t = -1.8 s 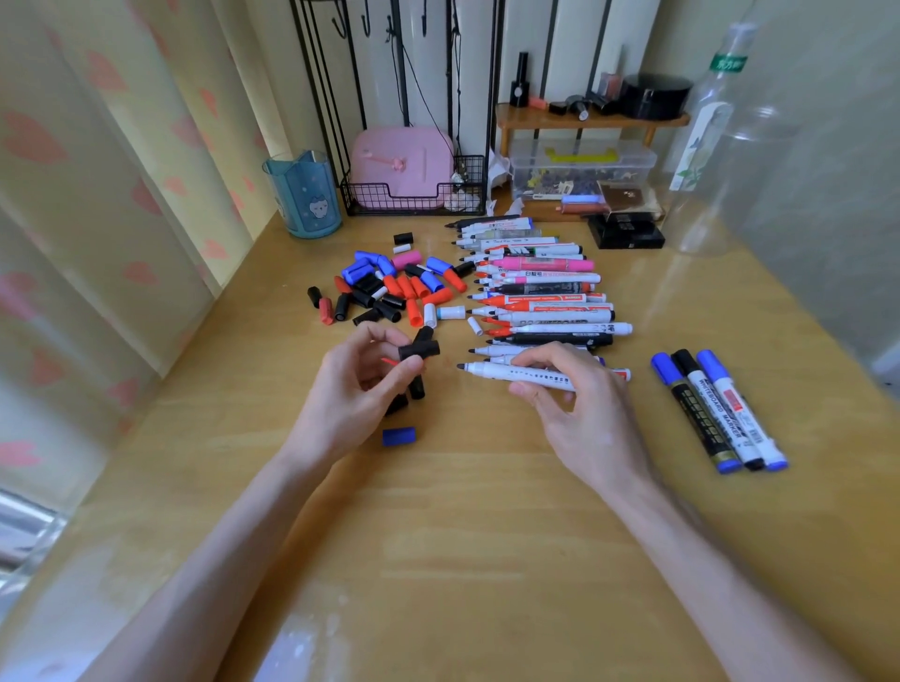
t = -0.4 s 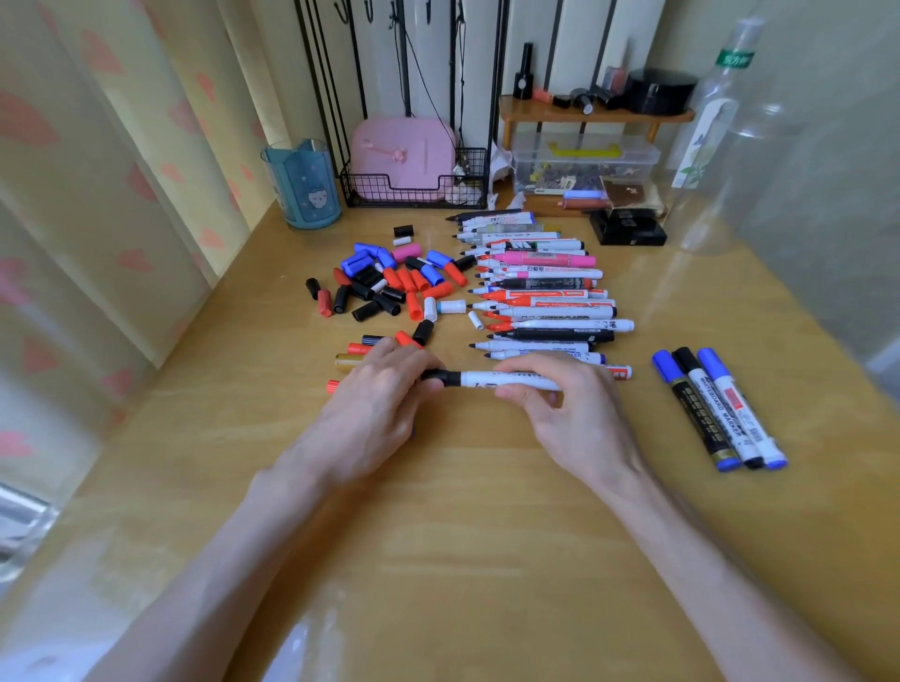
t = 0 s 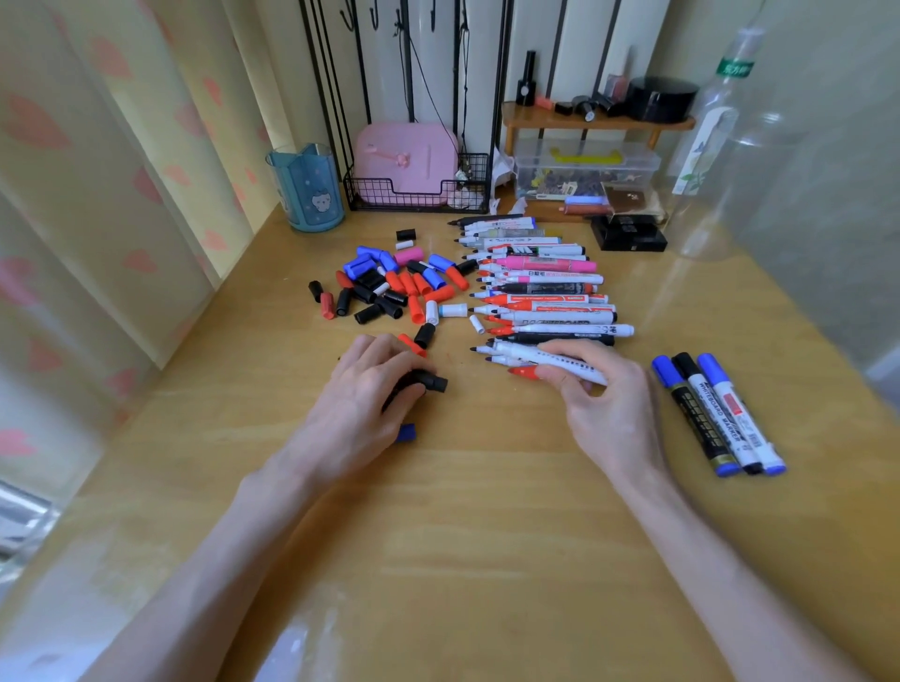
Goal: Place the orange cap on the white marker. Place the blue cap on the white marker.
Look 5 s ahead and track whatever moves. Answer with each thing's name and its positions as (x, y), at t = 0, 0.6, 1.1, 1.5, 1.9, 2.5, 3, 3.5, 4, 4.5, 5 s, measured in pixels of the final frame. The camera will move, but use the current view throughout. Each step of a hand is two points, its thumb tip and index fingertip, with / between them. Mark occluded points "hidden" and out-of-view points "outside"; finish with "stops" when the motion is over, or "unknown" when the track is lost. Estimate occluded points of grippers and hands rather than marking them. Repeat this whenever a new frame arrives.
white marker: (546, 361) (528, 364) (532, 362) (530, 363) (522, 369) (519, 369) (513, 383) (509, 386) (505, 389) (520, 370) (517, 368)
black cap: (429, 381) (431, 404) stops
orange cap: hidden hidden hidden hidden (440, 343) (441, 371) (453, 382) (449, 383) (449, 386) (406, 364) (398, 383)
left hand: (416, 386)/(429, 370) (388, 345)/(415, 337) (421, 312)/(413, 287) (424, 318)/(399, 285) (436, 345)/(444, 349) (446, 378)/(445, 365) (460, 388)/(462, 374) (452, 387)/(458, 375) (455, 385)/(459, 377) (410, 372)/(421, 353) (381, 346)/(387, 332)
right hand: (543, 366)/(543, 351) (527, 376)/(525, 362) (532, 370)/(532, 357) (527, 372)/(528, 359) (521, 378)/(522, 364) (523, 378)/(516, 358) (506, 391)/(501, 373) (505, 394)/(497, 375) (503, 398)/(496, 379) (525, 378)/(518, 356) (522, 378)/(515, 353)

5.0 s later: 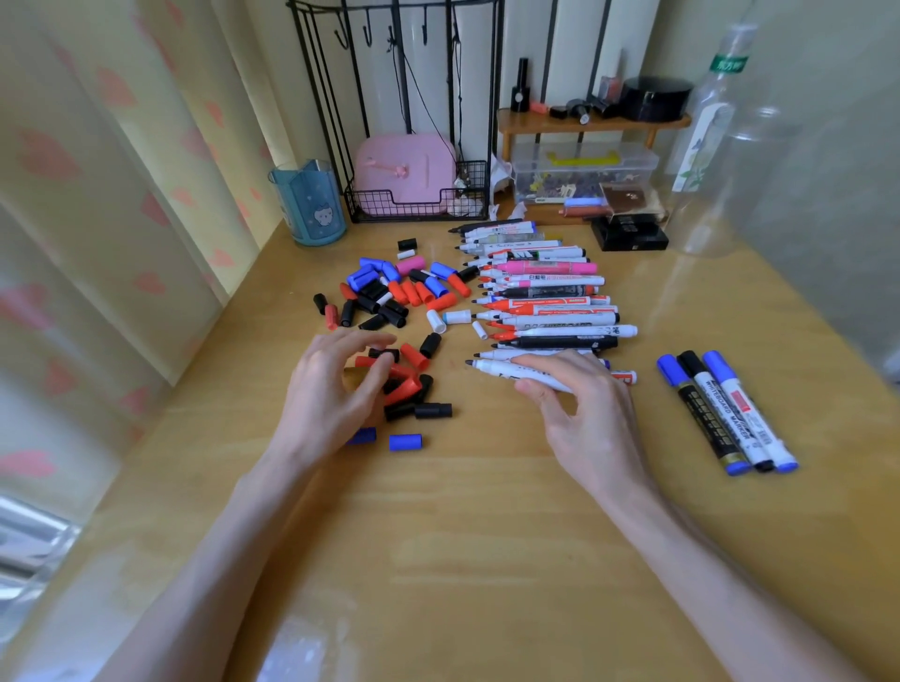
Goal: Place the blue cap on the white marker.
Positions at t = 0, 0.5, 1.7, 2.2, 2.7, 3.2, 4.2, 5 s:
white marker: (520, 373) (520, 366) (521, 366) (516, 369) (493, 387) (487, 392) (510, 381) (510, 385)
blue cap: hidden hidden (365, 279) (409, 337) (422, 387) (439, 391) (371, 336) (369, 341)
left hand: (385, 356)/(391, 342) (352, 289)/(348, 274) (366, 288)/(358, 271) (407, 352)/(413, 331) (427, 398)/(424, 383) (432, 389)/(443, 382) (373, 336)/(379, 325) (366, 290)/(374, 275)
right hand: (526, 383)/(517, 358) (523, 377)/(511, 351) (525, 374)/(518, 349) (518, 376)/(511, 352) (497, 395)/(488, 371) (496, 397)/(486, 377) (511, 389)/(506, 366) (504, 402)/(506, 378)

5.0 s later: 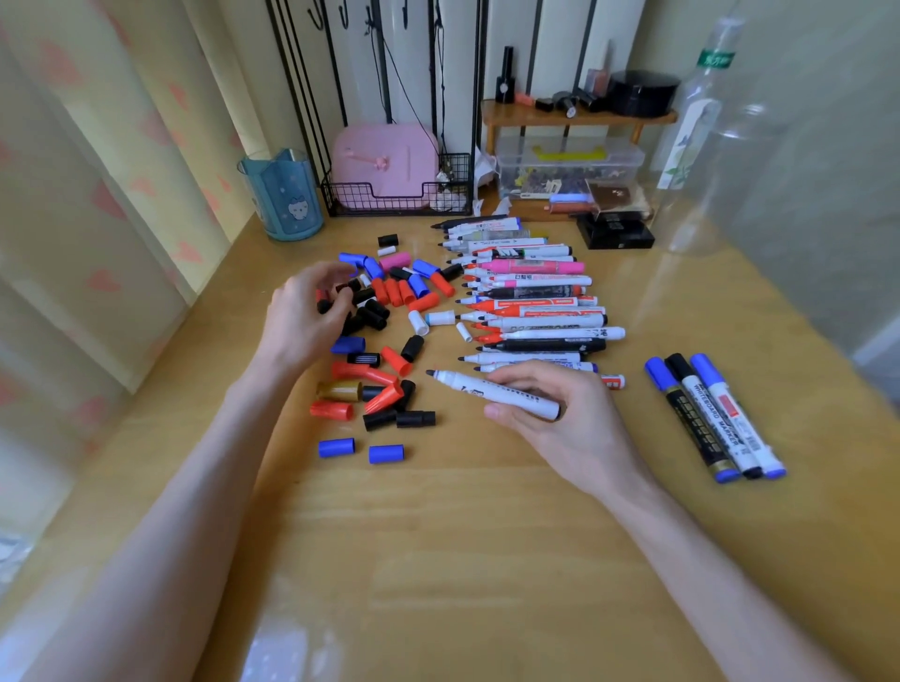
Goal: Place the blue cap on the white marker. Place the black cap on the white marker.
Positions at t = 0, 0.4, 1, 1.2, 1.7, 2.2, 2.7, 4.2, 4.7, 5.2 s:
white marker: (496, 392) (501, 387) (508, 377) (508, 374) (483, 388) (483, 399) (506, 373) (505, 374) (500, 377) (494, 392)
blue cap: (350, 260) (340, 270) (347, 255) (376, 305) (411, 391) (427, 403) (431, 397) (433, 404) stops
black cap: (412, 347) (412, 347) (412, 347) (412, 347) (412, 347) (412, 347) (412, 347) (411, 366) (418, 371) (435, 393)
left hand: (343, 290)/(351, 273) (344, 273)/(337, 252) (350, 265)/(344, 248) (379, 328)/(375, 302) (421, 407)/(422, 384) (429, 409)/(434, 388) (420, 394)/(422, 368) (414, 375)/(415, 361) (418, 380)/(411, 377) (437, 395)/(440, 394)
right hand: (490, 411)/(492, 385) (495, 402)/(494, 383) (504, 389)/(500, 372) (507, 384)/(493, 359) (492, 396)/(475, 373) (491, 401)/(473, 378) (517, 383)/(504, 359) (518, 381)/(504, 358) (514, 383)/(497, 360) (506, 394)/(487, 373)

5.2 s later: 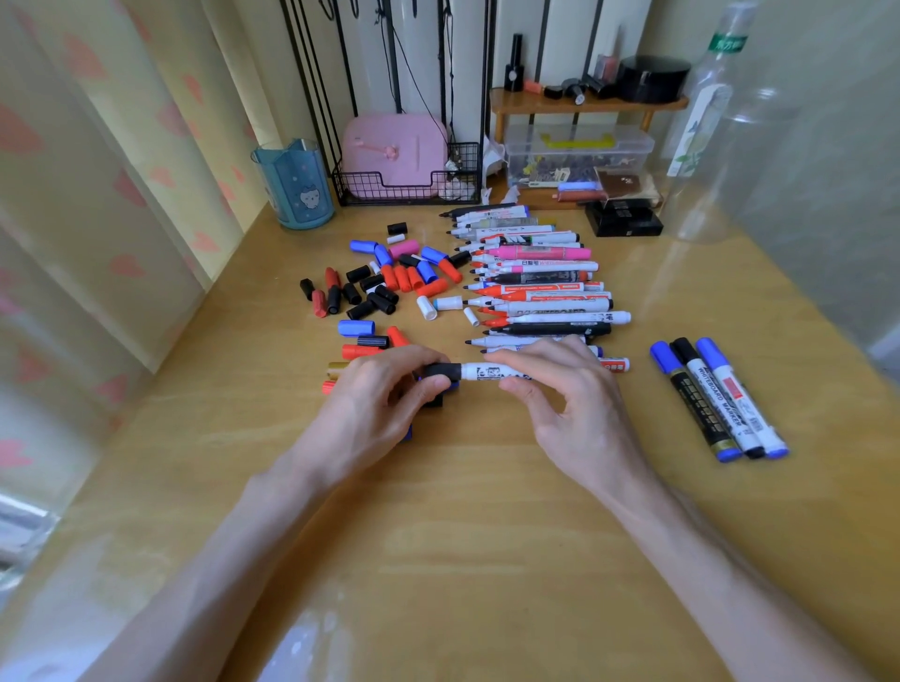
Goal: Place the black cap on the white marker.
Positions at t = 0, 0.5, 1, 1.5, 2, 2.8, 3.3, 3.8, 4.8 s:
white marker: (499, 371) (501, 358) (507, 359) (507, 361) (502, 361) (498, 377) (490, 370) (518, 347) (514, 351)
black cap: (426, 399) (426, 399) (426, 399) (427, 400) (431, 364) (443, 377) (434, 371) (430, 398) (432, 408)
black cap: (442, 371) (422, 346) (425, 357) stops
left hand: (443, 372)/(447, 373) (418, 354)/(430, 345) (416, 354)/(436, 343) (429, 406)/(417, 386) (430, 373)/(418, 365) (447, 378)/(446, 371) (431, 373)/(433, 367) (435, 396)/(433, 377) (416, 335)/(408, 316)
right hand: (511, 373)/(493, 352) (516, 365)/(499, 341) (519, 365)/(507, 344) (519, 368)/(507, 344) (521, 366)/(502, 342) (513, 382)/(493, 361) (517, 375)/(491, 353) (540, 352)/(526, 327) (525, 358)/(515, 333)

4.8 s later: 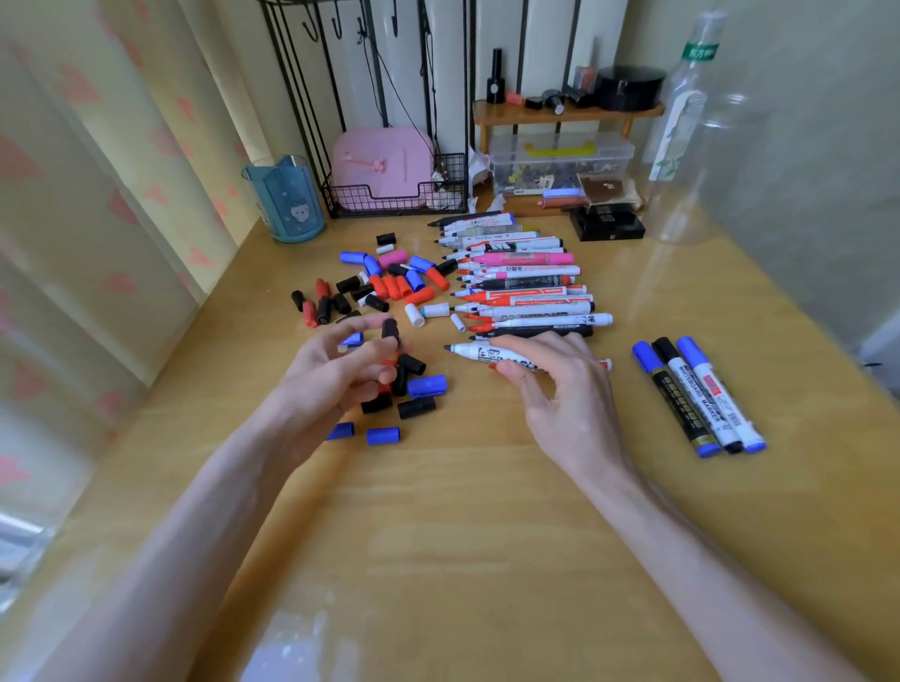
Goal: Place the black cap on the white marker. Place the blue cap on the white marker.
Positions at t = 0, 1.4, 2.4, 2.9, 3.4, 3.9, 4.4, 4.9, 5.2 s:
white marker: (498, 354) (473, 370) (493, 363) (491, 368) (489, 370) (490, 367) (483, 366) (478, 383) (490, 368)
black cap: (391, 333) (422, 372) (399, 378) stops
black cap: (323, 311) (323, 311) (323, 311) (323, 311) (323, 311) (335, 302) (408, 363) (417, 381) (376, 400)
left hand: (401, 342)/(394, 324) (426, 364)/(426, 382) (391, 378)/(396, 377) (384, 377)/(385, 379) (316, 315)/(307, 300) (322, 304)/(316, 301) (400, 374)/(404, 366) (420, 388)/(424, 376) (382, 407)/(386, 392)
right hand: (508, 362)/(497, 337) (493, 375)/(475, 352) (504, 371)/(492, 346) (492, 378)/(488, 348) (488, 380)/(481, 360) (493, 376)/(487, 356) (488, 375)/(478, 351) (476, 387)/(469, 368) (497, 375)/(490, 355)

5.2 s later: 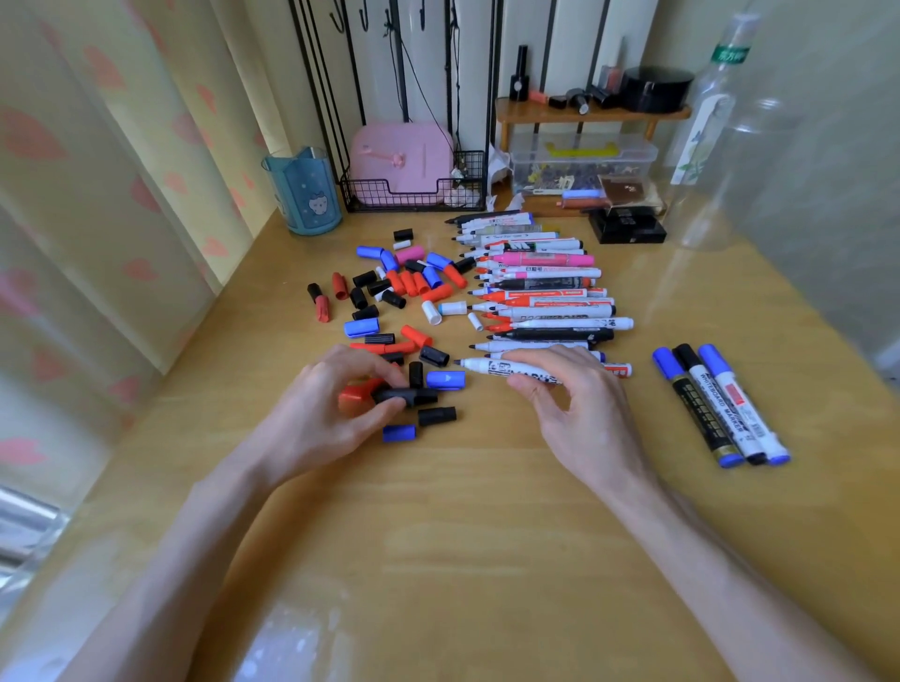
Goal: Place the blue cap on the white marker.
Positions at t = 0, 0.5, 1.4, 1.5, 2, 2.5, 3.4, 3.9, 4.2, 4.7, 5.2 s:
white marker: (509, 368) (508, 369) (510, 363) (511, 362) (506, 361) (498, 380) (507, 370) (514, 366) (515, 380) (521, 376) (534, 364)
black cap: (394, 397) (393, 416) (393, 416) (393, 416) (393, 416) hidden hidden hidden hidden hidden hidden
black cap: (359, 298) (359, 298) (394, 299) (410, 329) (423, 358) (441, 381) (402, 373) (389, 389) (388, 389) hidden hidden
left hand: (399, 404)/(404, 389) (348, 315)/(357, 307) (395, 302)/(394, 295) (411, 333)/(406, 325) (422, 371)/(416, 356) (440, 386)/(441, 373) (434, 373)/(430, 351) (433, 397)/(429, 371) (437, 396)/(429, 373) (465, 491)/(432, 410) (433, 392)/(411, 397)
right hand: (516, 376)/(510, 356) (511, 375)/(505, 356) (516, 368)/(510, 349) (515, 369)/(507, 348) (515, 371)/(505, 346) (502, 384)/(492, 362) (518, 377)/(512, 354) (518, 375)/(513, 351) (502, 398)/(507, 365) (506, 399)/(518, 373) (535, 349)/(518, 364)

